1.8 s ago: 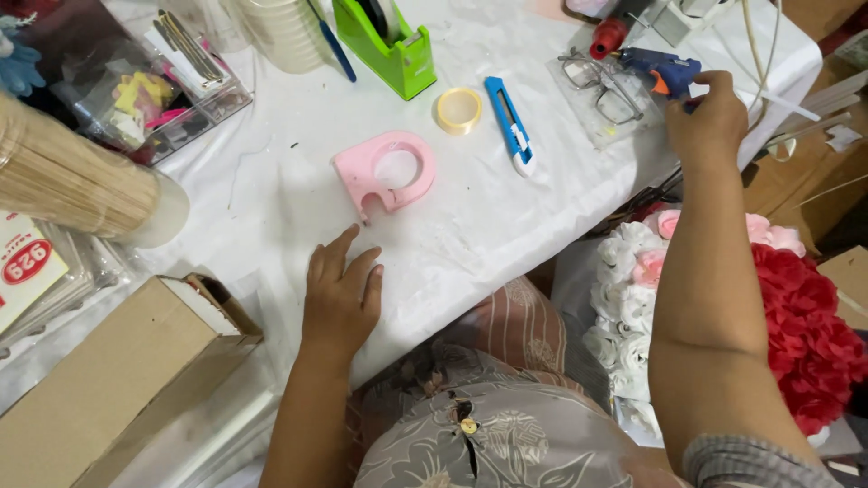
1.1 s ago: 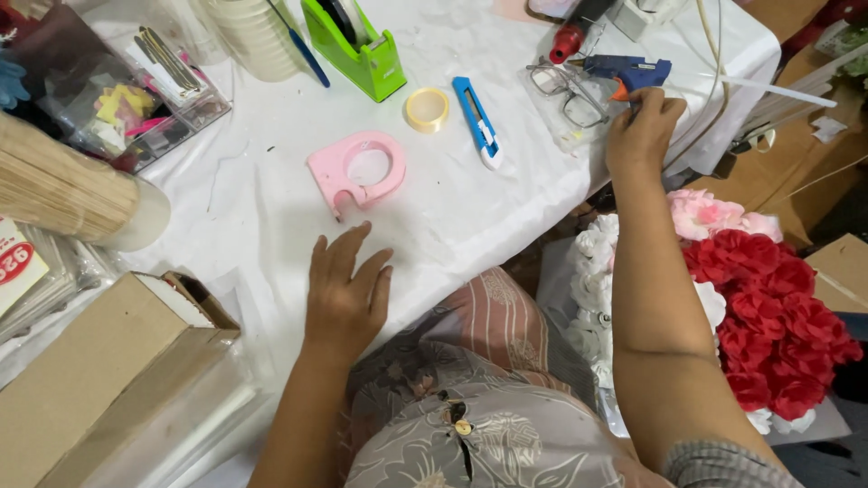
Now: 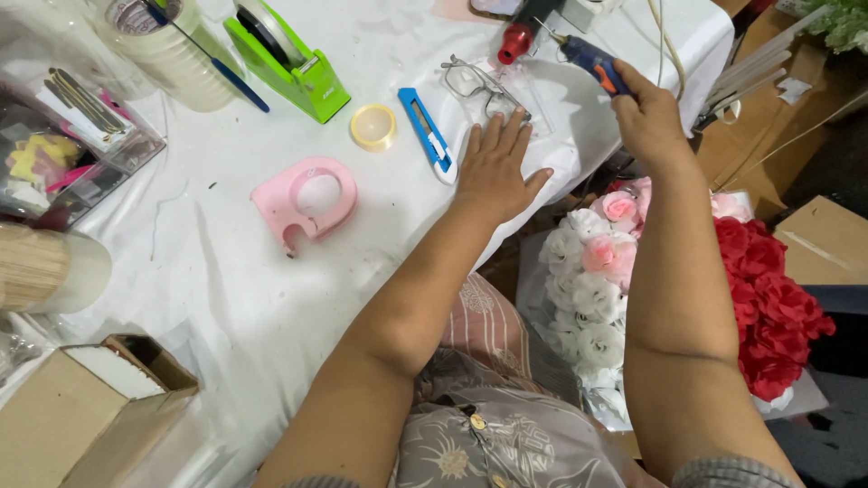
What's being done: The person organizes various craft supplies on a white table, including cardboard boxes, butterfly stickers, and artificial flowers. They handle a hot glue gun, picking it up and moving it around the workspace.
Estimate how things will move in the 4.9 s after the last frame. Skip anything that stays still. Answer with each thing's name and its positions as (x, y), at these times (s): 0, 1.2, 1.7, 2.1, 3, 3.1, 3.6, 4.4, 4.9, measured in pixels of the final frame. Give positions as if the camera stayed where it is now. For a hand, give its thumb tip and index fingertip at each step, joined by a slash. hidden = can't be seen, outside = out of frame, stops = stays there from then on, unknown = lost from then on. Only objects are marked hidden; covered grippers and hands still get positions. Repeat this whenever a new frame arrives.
blue hot glue gun: (594, 64) (398, 198) (106, 336) (120, 267) (315, 247) (285, 240) outside (320, 274) (409, 233)
left hand: (550, 169)/(528, 123) (416, 248)/(429, 202) (61, 380)/(103, 272) (175, 321)/(172, 263) (339, 355)/(380, 342) (329, 348)/(368, 336) (147, 329)/(177, 291) (406, 326)/(408, 285) (422, 290)/(383, 256)
right hand: (621, 99)/(615, 62) (422, 287)/(445, 241) (492, 268)/(488, 258) (519, 307)/(508, 302) (406, 392)/(395, 310) (403, 376)/(402, 281) (521, 322)/(518, 331) (434, 339)/(467, 248) (414, 286)/(501, 228)

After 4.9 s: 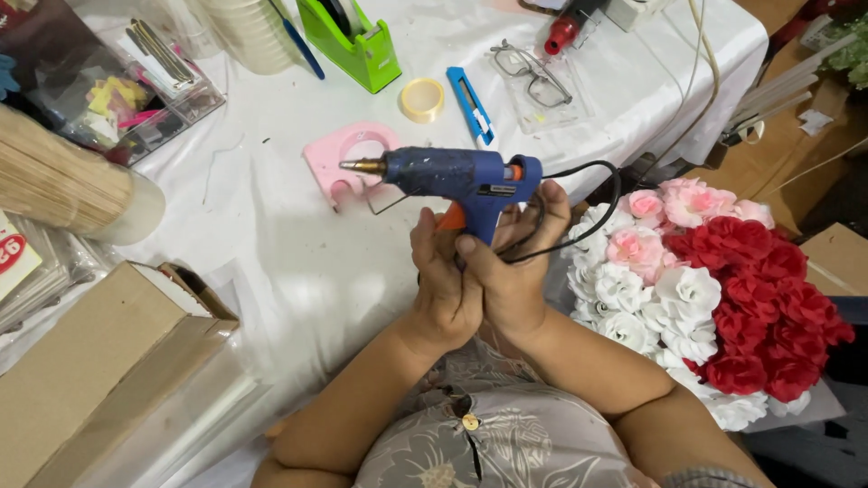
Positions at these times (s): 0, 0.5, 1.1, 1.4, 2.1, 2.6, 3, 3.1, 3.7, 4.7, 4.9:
blue hot glue gun: (468, 180) (561, 103) (704, 69) (566, 113) (421, 202) (446, 159) (588, 89) (601, 86) (442, 201) (406, 198) (376, 205)
left hand: (470, 241)/(438, 203) (481, 265)/(430, 184) (419, 252)/(436, 247) (379, 232)/(404, 220) (416, 230)/(367, 167) (413, 240)/(417, 177) (425, 267)/(427, 230) (413, 272)/(433, 265) (384, 208)/(409, 214) (469, 283)/(433, 194) (449, 248)/(439, 224)
right hand: (459, 241)/(546, 192) (520, 169)/(533, 156) (646, 107)/(671, 56) (525, 181)/(542, 164) (415, 258)/(429, 195) (433, 216)/(456, 172) (527, 152)/(548, 95) (545, 142)/(571, 85) (426, 253)/(427, 196) (428, 252)/(426, 165) (422, 242)/(411, 165)

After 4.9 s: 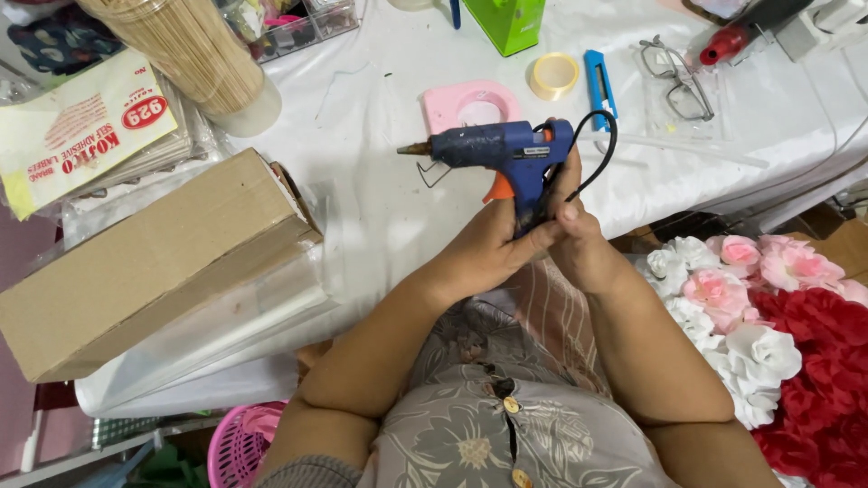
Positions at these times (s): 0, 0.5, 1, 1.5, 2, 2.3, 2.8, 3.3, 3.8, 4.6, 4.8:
blue hot glue gun: (509, 153) (504, 143) (465, 112) (428, 57) outside outside outside outside outside outside outside
left hand: (576, 215)/(563, 191) (544, 204)/(531, 202) (490, 171)/(473, 188) (453, 129)/(401, 63) (399, 94)/(329, 37) (396, 95)/(330, 42) (394, 94)/(334, 41) (387, 96)/(332, 44) (388, 93)/(333, 42) (393, 95)/(339, 40) (396, 94)/(341, 42)
right hand: (544, 203)/(551, 124) (525, 221)/(525, 162) (486, 176)/(493, 116) (445, 109)/(444, 55) outside outside outside outside outside outside outside

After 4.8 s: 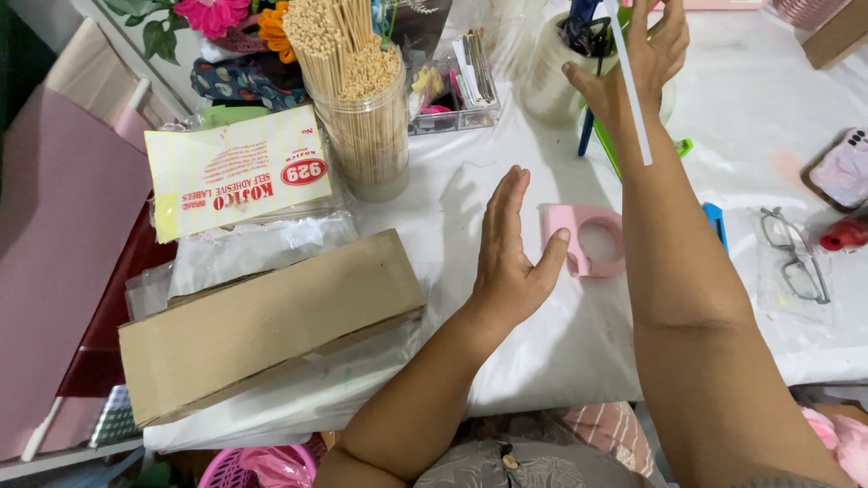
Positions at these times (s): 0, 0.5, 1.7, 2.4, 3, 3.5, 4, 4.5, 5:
blue utility knife: (717, 233) (717, 233) (717, 233) (702, 272) (703, 270) (703, 270) (703, 270) (701, 269) (647, 268)
small yellowish tape roll: (675, 221) (675, 221) (675, 221) (675, 221) (730, 141) (622, 1) hidden hidden hidden
pink tape dispenser: (586, 241) (586, 241) (586, 241) (586, 241) (586, 241) (586, 241) (586, 241) (586, 241) (557, 233)
left hand: (559, 233)/(523, 176) (559, 235)/(527, 181) (584, 268)/(581, 225) (573, 287)/(584, 256) (573, 296)/(587, 255) (573, 298)/(587, 253) (573, 298)/(590, 253) (586, 291)/(595, 251) (565, 276)/(566, 253)
right hand: (567, 72)/outside (578, 96)/(612, 65) (718, 254)/(745, 235) (683, 262)/(709, 231) (705, 158)/(736, 127) (655, 22)/outside (687, 89)/(740, 26) (698, 315)/(721, 290) (725, 281)/(772, 261)

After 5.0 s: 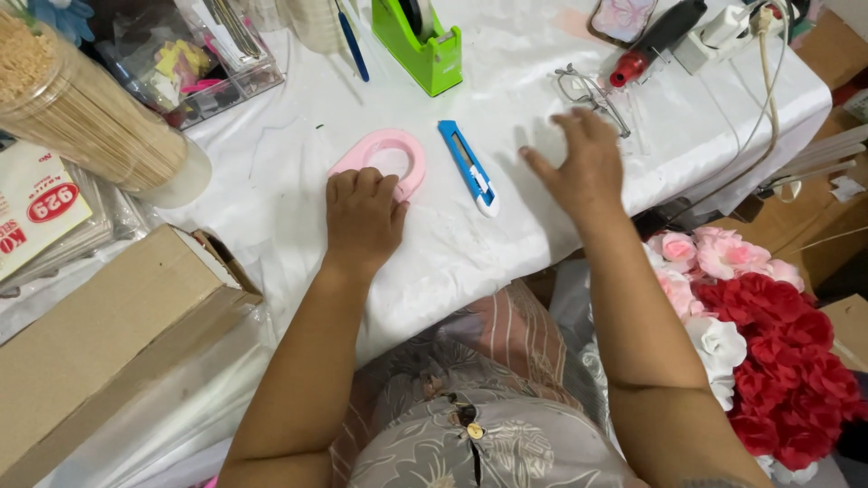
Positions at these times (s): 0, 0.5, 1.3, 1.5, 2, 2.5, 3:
pink tape dispenser: (380, 167) (372, 166) (344, 161) (344, 155) (347, 156) (332, 172) (332, 172)
small clear plastic bag: (617, 122) (606, 128) hidden hidden hidden (579, 158) hidden
translucent pale pink paper scrap: (571, 22) (571, 22) (575, 23) (569, 22) outside (443, 150) (224, 363)
left hand: (403, 204)/(393, 182) (395, 202)/(385, 182) (391, 199)/(374, 161) (393, 198)/(378, 162) (397, 195)/(383, 164) (415, 194)/(428, 175) (213, 364)/(211, 328)
right hand: (526, 152)/(554, 119) (590, 164)/(619, 131) (584, 39)/(577, 29) (583, 32)/(582, 48) outside (448, 161)/(457, 151) (260, 323)/(233, 313)

